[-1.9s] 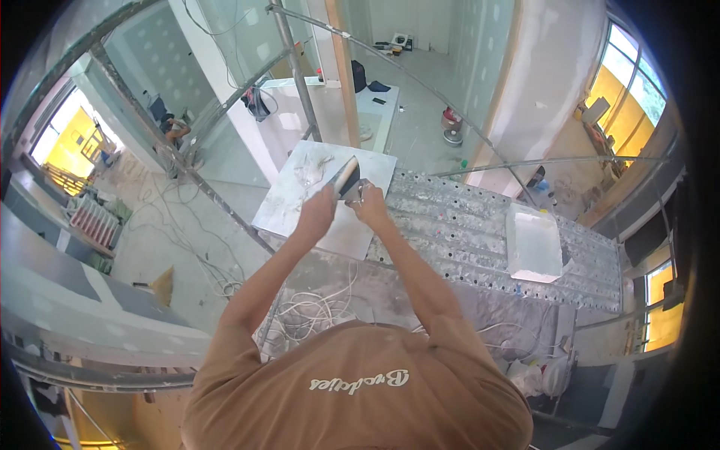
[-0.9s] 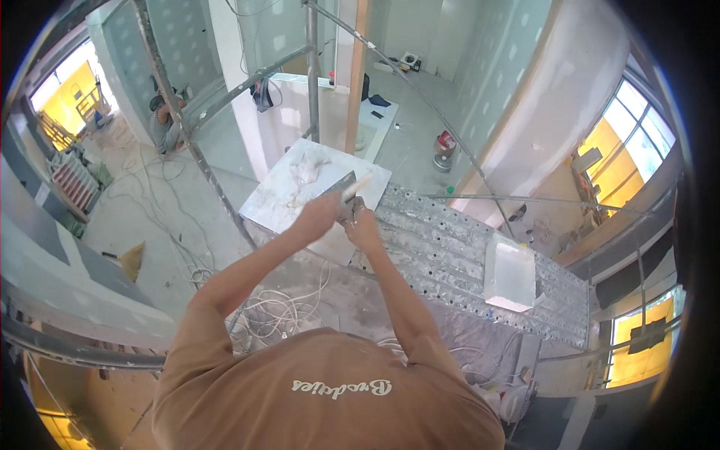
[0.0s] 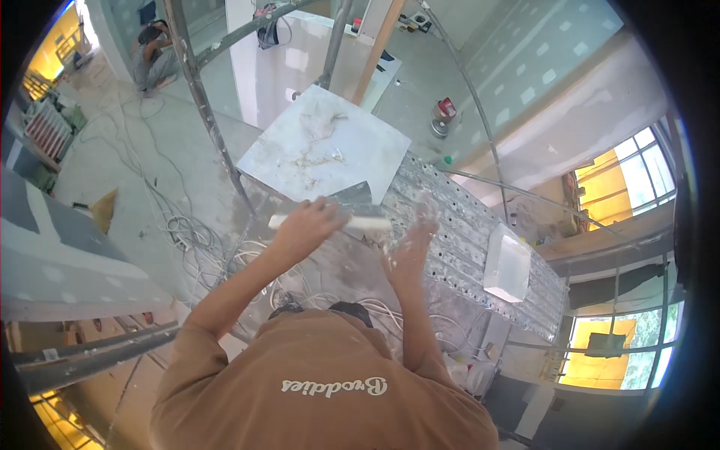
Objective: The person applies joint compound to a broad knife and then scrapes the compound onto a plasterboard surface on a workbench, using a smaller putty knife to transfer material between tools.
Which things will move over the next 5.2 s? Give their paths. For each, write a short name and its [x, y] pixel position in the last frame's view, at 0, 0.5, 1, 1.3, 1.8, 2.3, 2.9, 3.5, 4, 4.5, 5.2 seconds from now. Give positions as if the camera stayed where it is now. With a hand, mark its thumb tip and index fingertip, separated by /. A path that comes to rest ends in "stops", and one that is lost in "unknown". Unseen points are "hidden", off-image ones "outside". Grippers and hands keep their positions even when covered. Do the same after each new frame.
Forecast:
broad rectangular skimming knife with pale wooden grip: [338, 220] [388, 207] [396, 208] [397, 205] [400, 205] [401, 204] [400, 207] [396, 196] [399, 205] [389, 202] [375, 201]
left hand: [326, 220]/[336, 205] [360, 244]/[356, 244] [377, 239]/[376, 249] [379, 237]/[379, 250] [381, 239]/[380, 252] [380, 239]/[379, 252] [380, 238]/[378, 252] [379, 239]/[378, 251] [378, 237]/[379, 251] [363, 242]/[360, 256] [362, 242]/[359, 255]
right hand: [383, 236]/[410, 210] [411, 224]/[398, 200] [390, 206]/[382, 199] [389, 202]/[385, 198] [389, 199]/[386, 197] [393, 204]/[388, 201] [391, 203]/[387, 200] [389, 196]/[382, 193] [391, 202]/[383, 199] [384, 199]/[373, 194] [369, 201]/[361, 196]

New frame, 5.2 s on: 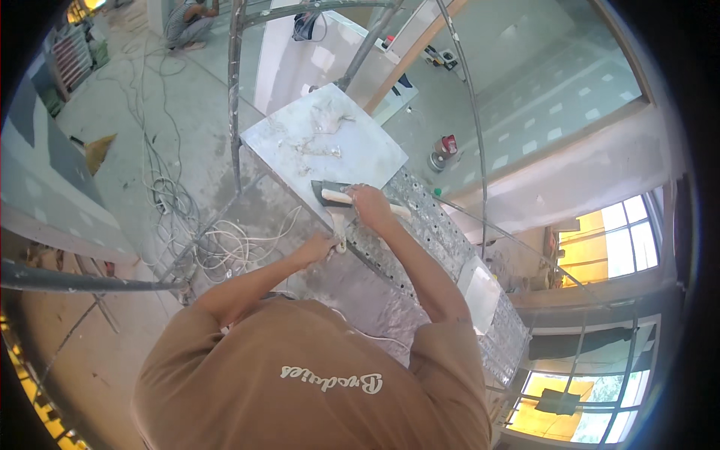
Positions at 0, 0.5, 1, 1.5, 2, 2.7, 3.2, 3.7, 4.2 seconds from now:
broad rectangular skimming knife with pale wooden grip: [362, 204] [360, 201] [353, 200] [361, 200] [403, 187] [351, 175] [388, 226] [417, 283] [431, 325]
putty knife with dark flared blade and white handle: [334, 208] [334, 208] [334, 208] [328, 199] [307, 155] [317, 163] [357, 189] [394, 219] [426, 300]
left hand: [340, 241]/[334, 253] [340, 241]/[334, 252] [335, 244]/[329, 254] [328, 235]/[327, 238] [282, 196]/[276, 182] [287, 203]/[287, 185] [318, 206]/[321, 186] [380, 212]/[384, 203] [415, 316]/[414, 310]
right hand: [357, 202]/[350, 196] [352, 203]/[343, 194] [348, 199]/[340, 190] [360, 199]/[353, 190] [402, 184]/[406, 184] [348, 181]/[352, 169] [405, 221]/[400, 216] [435, 288]/[432, 280] [429, 322]/[435, 320]

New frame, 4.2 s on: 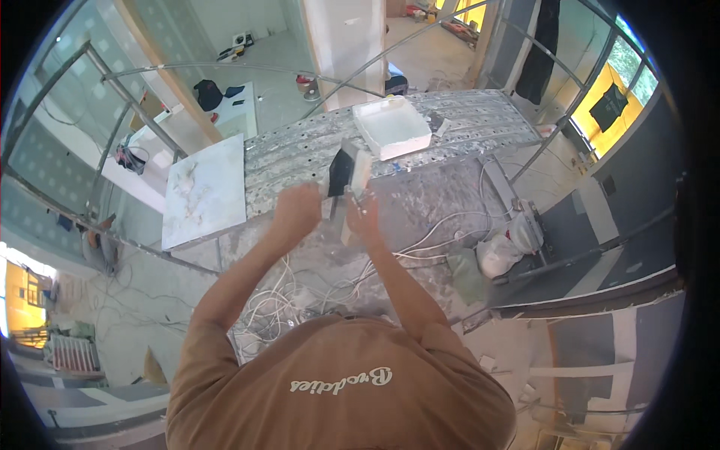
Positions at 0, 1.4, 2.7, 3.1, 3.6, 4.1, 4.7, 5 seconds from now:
broad rectangular skimming knife with pale wooden grip: [356, 186] [516, 216] [334, 195] [262, 235] [225, 211] [229, 220] [230, 223] [183, 225]
putty knife with dark flared blade and white handle: [335, 178] [481, 178] hidden hidden [219, 227] [205, 193] [211, 196] [210, 166]
left hand: [314, 199]/[311, 196] [456, 199]/[458, 201] [346, 220]/[350, 216] [277, 256]/[281, 248] [241, 231]/[237, 222] [241, 233]/[244, 227] [239, 243]/[239, 237] [194, 240]/[186, 239]
right hand: [348, 187]/[355, 179] [509, 236]/[509, 217] [340, 193]/[336, 205] [302, 169]/[295, 157] [239, 212]/[220, 213] [227, 193]/[207, 188] [236, 189]/[217, 188] [231, 161]/[209, 153]

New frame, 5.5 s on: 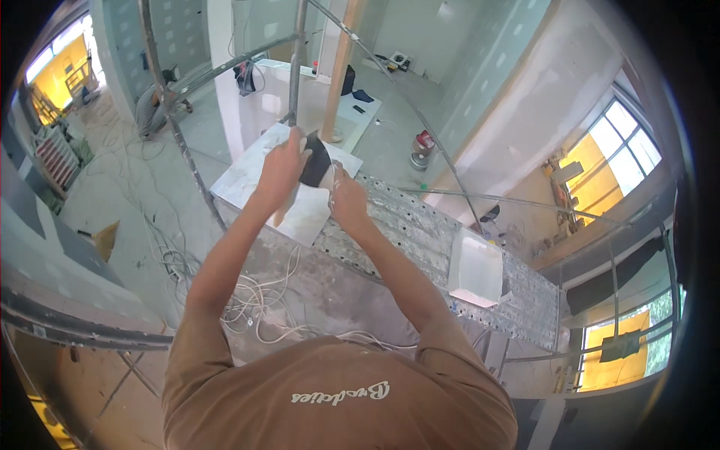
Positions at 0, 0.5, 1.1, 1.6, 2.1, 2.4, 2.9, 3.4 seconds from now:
broad rectangular skimming knife with pale wooden grip: [291, 180] [291, 167] [293, 148] [333, 157] [446, 288] [485, 330] [515, 303] [504, 287]
putty knife with dark flared blade and white handle: [317, 164] [337, 161] [335, 186] [374, 272] [396, 411] [415, 439] [601, 375] hidden
left hand: [308, 152]/[299, 136] [305, 137]/[295, 123] [287, 108]/[279, 101] [313, 112]/[305, 100] [449, 251]/[451, 242] [496, 295]/[494, 290] [513, 277]/[506, 270] [490, 282]/[486, 270]
right hand: [336, 193]/[340, 161] [347, 189]/[358, 164] [336, 209]/[333, 191] [368, 297]/[373, 277] [381, 420]/[392, 423] [410, 438]/[405, 444] [585, 404]/[596, 397] unknown

